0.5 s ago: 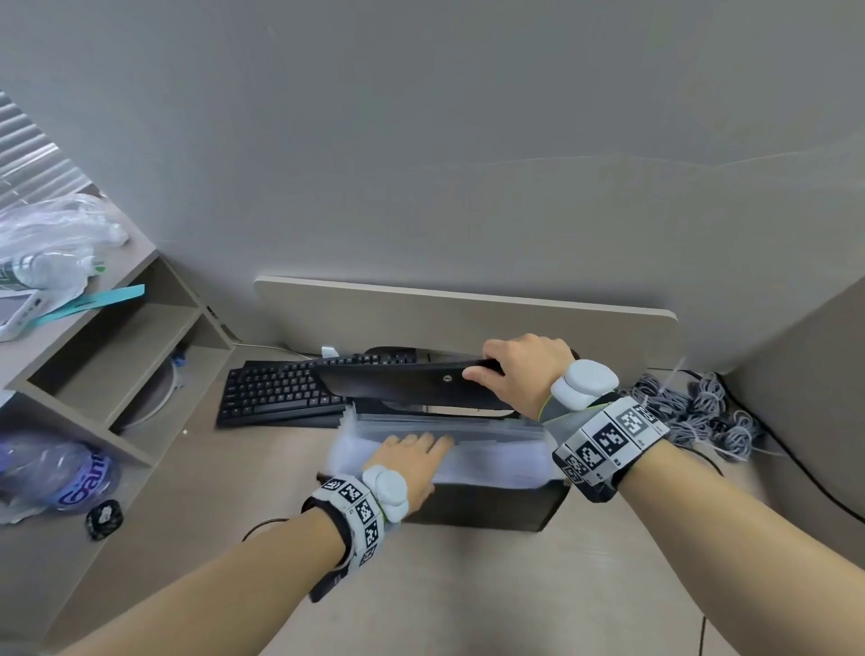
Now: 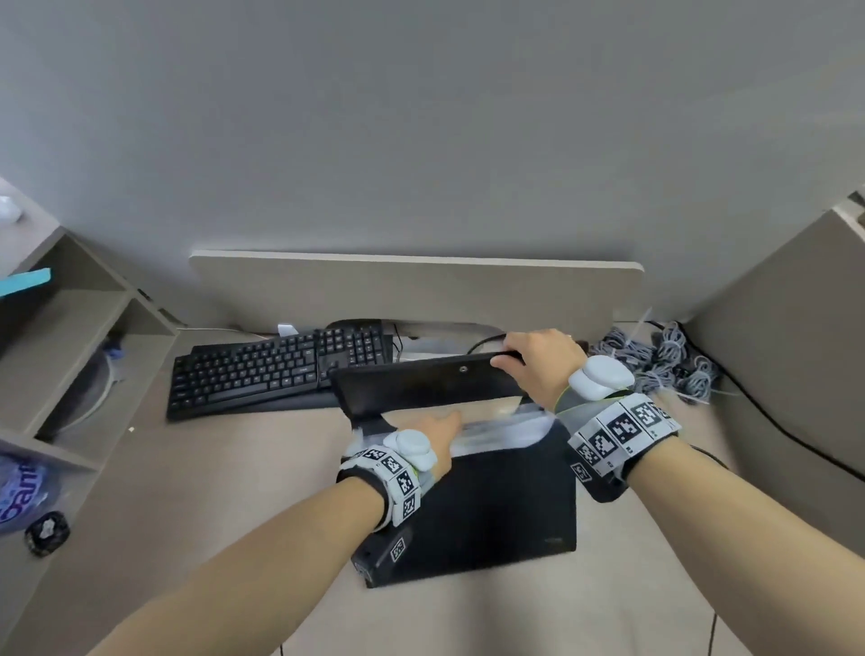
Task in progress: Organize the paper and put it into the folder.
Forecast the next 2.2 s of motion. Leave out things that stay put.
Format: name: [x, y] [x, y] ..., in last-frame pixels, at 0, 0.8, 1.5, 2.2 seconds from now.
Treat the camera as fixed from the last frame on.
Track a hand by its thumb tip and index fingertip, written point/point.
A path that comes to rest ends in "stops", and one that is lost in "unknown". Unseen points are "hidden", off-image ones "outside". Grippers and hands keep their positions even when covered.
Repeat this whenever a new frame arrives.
black expanding file folder: [462, 467] [482, 523] [503, 409] [503, 407]
left hand: [439, 448]/[450, 436] [402, 508]/[373, 513] [439, 416]/[430, 383] [445, 414]/[433, 397]
right hand: [496, 357]/[509, 363] [546, 492]/[557, 461] [561, 413]/[571, 382] [558, 415]/[568, 396]

